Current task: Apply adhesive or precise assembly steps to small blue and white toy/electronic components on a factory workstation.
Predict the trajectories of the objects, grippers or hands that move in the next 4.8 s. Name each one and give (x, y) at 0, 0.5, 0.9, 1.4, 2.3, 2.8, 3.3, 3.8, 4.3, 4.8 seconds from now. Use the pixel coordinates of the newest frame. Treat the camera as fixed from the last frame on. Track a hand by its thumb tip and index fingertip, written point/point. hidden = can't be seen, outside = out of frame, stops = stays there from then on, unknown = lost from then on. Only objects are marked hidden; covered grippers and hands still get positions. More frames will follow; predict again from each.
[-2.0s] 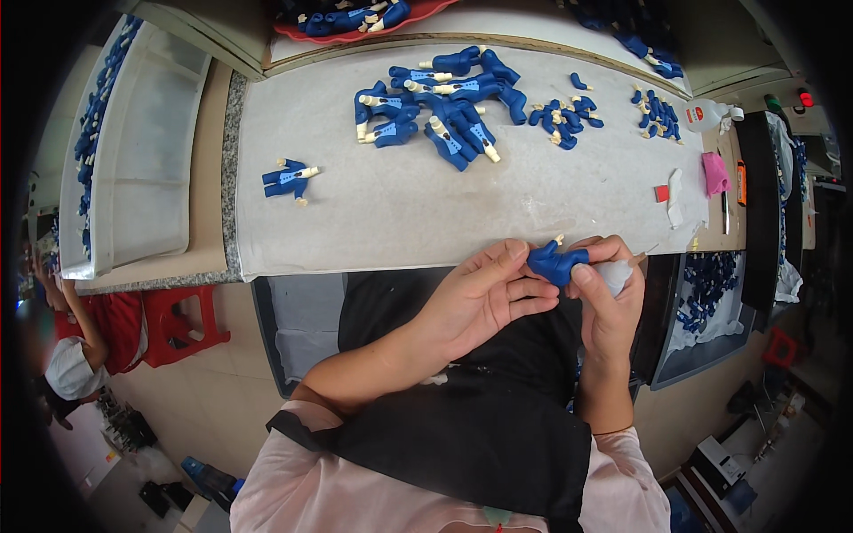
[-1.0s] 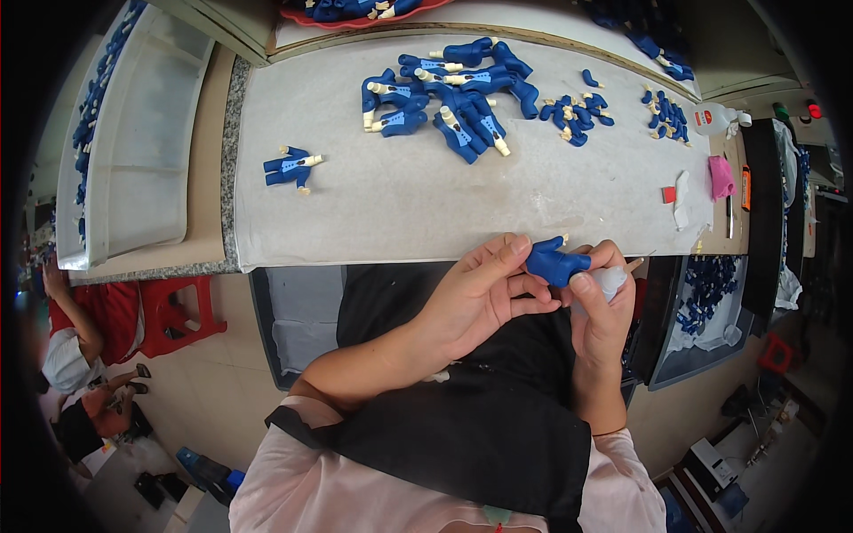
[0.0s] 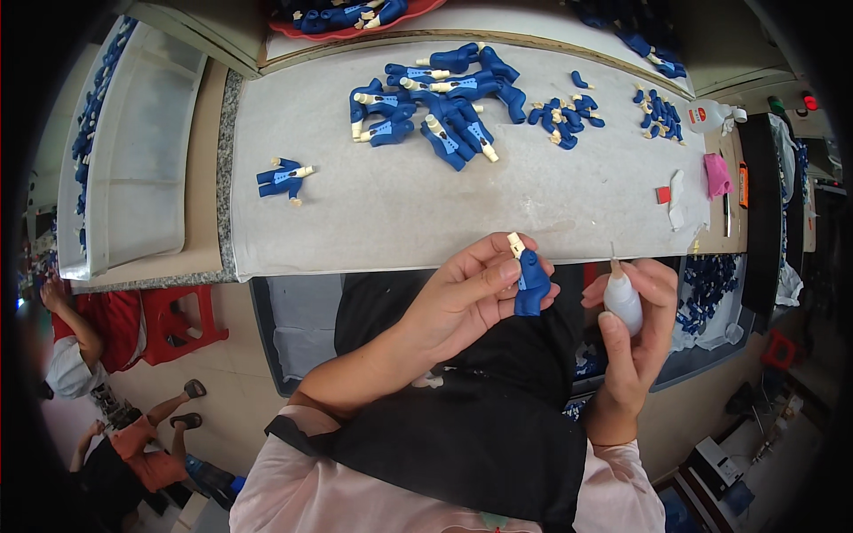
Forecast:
translucent needle-tip glue bottle: (622, 302) (632, 365) (608, 367) (607, 367) (607, 359) (612, 358) (610, 360) (606, 357) (606, 363) (658, 344)
left hand: (509, 262)/(533, 245) (515, 273)/(547, 261) (515, 277)/(548, 263) unknown
right hand: (608, 322)/(639, 290) (575, 390)/(662, 356) (548, 391)/(630, 365) (555, 395)/(629, 358) (564, 381)/(633, 349) (568, 377)/(636, 348) (565, 382)/(634, 350) (562, 380)/(631, 345) (557, 389)/(624, 353) (622, 364)/(683, 325)

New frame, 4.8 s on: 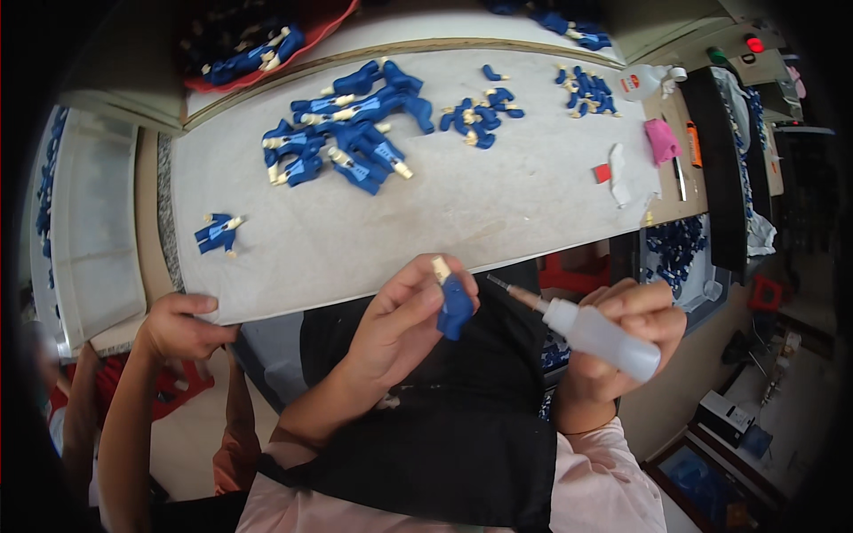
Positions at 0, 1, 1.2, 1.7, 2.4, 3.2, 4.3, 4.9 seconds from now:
blue toy figure body: (453, 302) (448, 283) (457, 291) (460, 299) (458, 289) (459, 283) stops
translucent needle-tip glue bottle: (602, 340) (632, 183) (586, 304) (572, 317) (547, 274) (546, 293) (529, 300) (524, 310)
small blue toy arm: hidden (579, 145) (502, 281) (488, 290) (476, 270) (484, 269) (480, 272) (478, 277)
left hand: (434, 296)/(459, 267) (423, 271)/(446, 249) (435, 280)/(457, 256) (442, 287)/(461, 262) (439, 288)/(451, 261) (436, 288)/(438, 256) (452, 296)/(446, 263) (456, 295)/(446, 267)
right hand: (563, 367)/(630, 315) (588, 168)/(592, 159) (513, 300)/(521, 286) (504, 307)/(510, 294) (493, 283)/(494, 268) (500, 285)/(500, 260) (485, 291)/(493, 269) (487, 294)/(485, 267)

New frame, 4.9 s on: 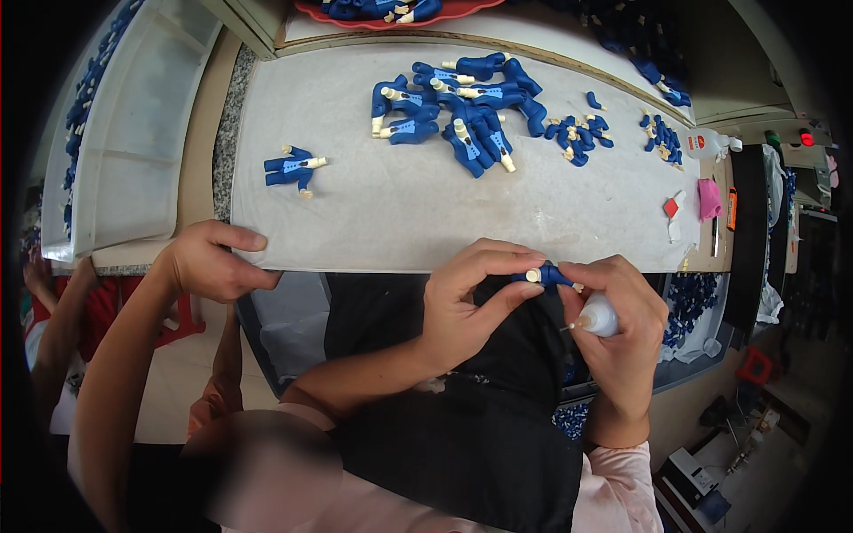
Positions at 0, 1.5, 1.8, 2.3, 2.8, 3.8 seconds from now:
blue toy figure body: (544, 276) (528, 269) (525, 268) (541, 296) (530, 265) (525, 277)
translucent needle-tip glue bottle: (598, 316) (591, 270) (590, 273) (588, 340) (593, 313) (545, 353)
small blue toy arm: (564, 278) (546, 256) (547, 258) (554, 291) hidden hidden
left hand: (532, 291)/(535, 263) (530, 269)/(529, 241) (522, 271)/(521, 244) (530, 304)/(533, 288) (513, 273)/(522, 239) (506, 272)/(540, 248)
right hand: (566, 295)/(576, 270) (554, 265)/(557, 252) (550, 271)/(553, 253) (549, 310)/(565, 295) (534, 300)/(578, 250) (522, 312)/(539, 288)

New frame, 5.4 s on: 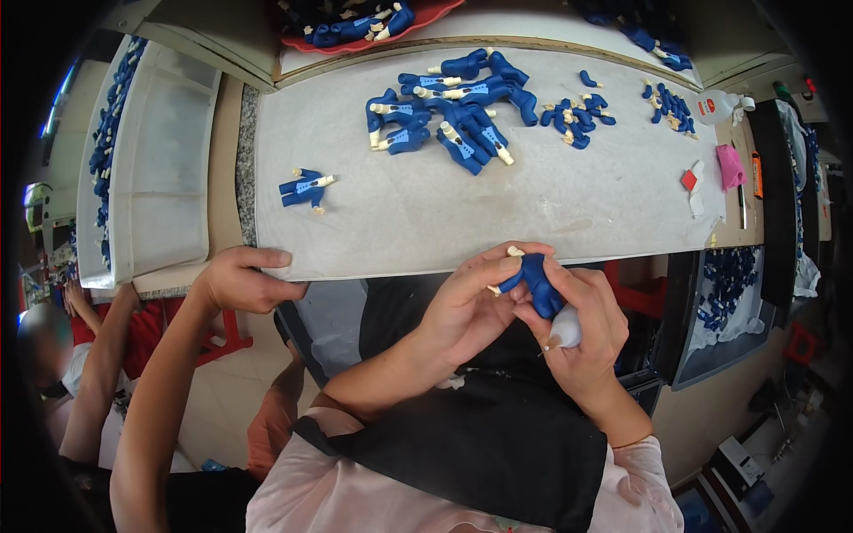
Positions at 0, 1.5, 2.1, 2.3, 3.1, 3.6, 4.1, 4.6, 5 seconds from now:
blue toy figure body: (537, 282) (525, 257) (523, 257) (522, 257) (520, 236) (509, 229) (494, 231) (467, 224) (315, 202)
translucent needle-tip glue bottle: (565, 329) (585, 275) (580, 268) (579, 266) (580, 269) (568, 257) (558, 257) (564, 258) (634, 272)
small blue toy arm: hidden (546, 252) (544, 249) (543, 248) (544, 242) (526, 233) (516, 230) (501, 229) (363, 205)
left hand: (515, 256)/(548, 248) (519, 264)/(526, 237) (520, 261)/(528, 237) (521, 259)/(529, 238) (513, 249)/(507, 206) (503, 239)/(501, 208) (493, 241)/(492, 212) (470, 231)/(473, 201) (358, 182)/(352, 172)
right hand: (516, 309)/(551, 261) (547, 264)/(555, 249) unknown

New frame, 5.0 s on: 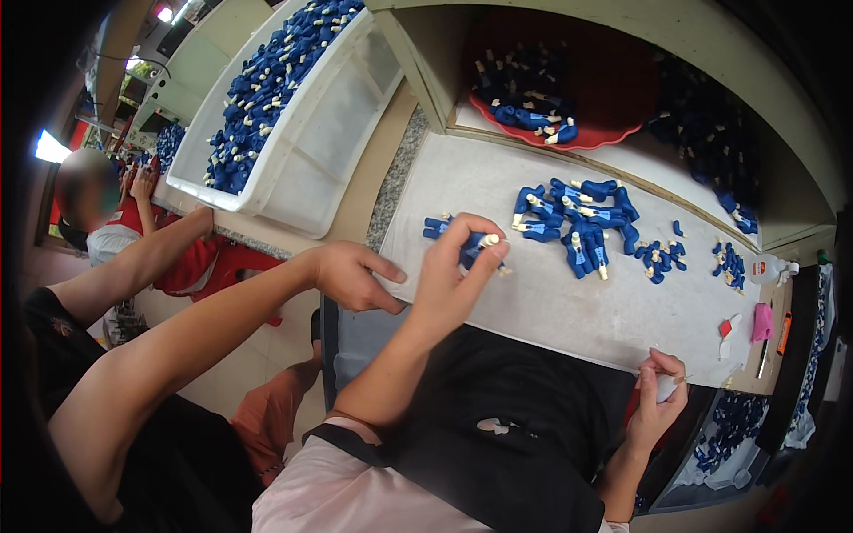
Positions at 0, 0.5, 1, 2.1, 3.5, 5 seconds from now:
blue toy figure body: (477, 248) (465, 190) (473, 189) (473, 189) (473, 189) (477, 211)
translucent needle-tip glue bottle: (662, 386) (653, 384) (713, 288) hidden (708, 316) (619, 164)
blue toy figure with arms: (437, 229) (437, 229) (437, 229) (437, 229) (437, 229) (469, 227)
left hand: (503, 247)/(501, 237) (474, 201)/(477, 169) (655, 331)/(684, 282) (703, 250)/(706, 233) (635, 249)/(638, 207) (483, 226)/(472, 201)
right hand: (643, 369)/(653, 355) (632, 369)/(641, 362) (698, 283)/(697, 269) (732, 300)/(739, 287) (693, 296)/(701, 279) (615, 164)/(617, 150)

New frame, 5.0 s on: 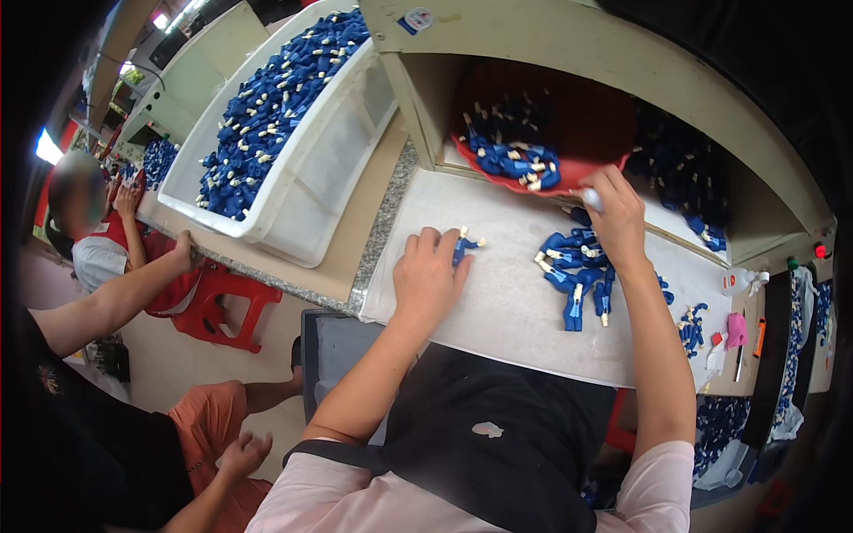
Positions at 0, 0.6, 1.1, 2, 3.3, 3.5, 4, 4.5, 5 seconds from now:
blue toy figure body: (462, 245) (412, 199) hidden hidden hidden hidden hidden hidden hidden
translucent needle-tip glue bottle: (592, 199) (549, 329) (515, 351) (528, 371) (637, 395) (631, 389) (649, 379) (696, 402) (666, 427)
blue toy figure with arms: (454, 260) (387, 222) hidden hidden hidden hidden hidden hidden hidden
red scalloped plastic bowl: (544, 131) (503, 218) (431, 258) (418, 246) stops
armless blue toy figure body: (574, 309) (574, 309) (574, 309) (574, 309) (574, 309) (581, 304) (611, 327) (618, 348) (623, 362)
left hand: (466, 259)/(456, 235) (431, 216)/(416, 181) (254, 231)/(211, 220) (357, 317)/(302, 291) (568, 325)/(571, 293) (571, 322)/(571, 284) (602, 343)/(608, 313) (602, 344)/(615, 336) (608, 358)/(622, 353)
right hand: (588, 198)/(590, 186) (540, 319)/(541, 304) (505, 337)/(503, 330) (504, 357)/(507, 335) (619, 377)/(631, 365) (610, 374)/(622, 361) (636, 385)/(659, 357) (694, 413)/(706, 397) (626, 439)/(684, 423)

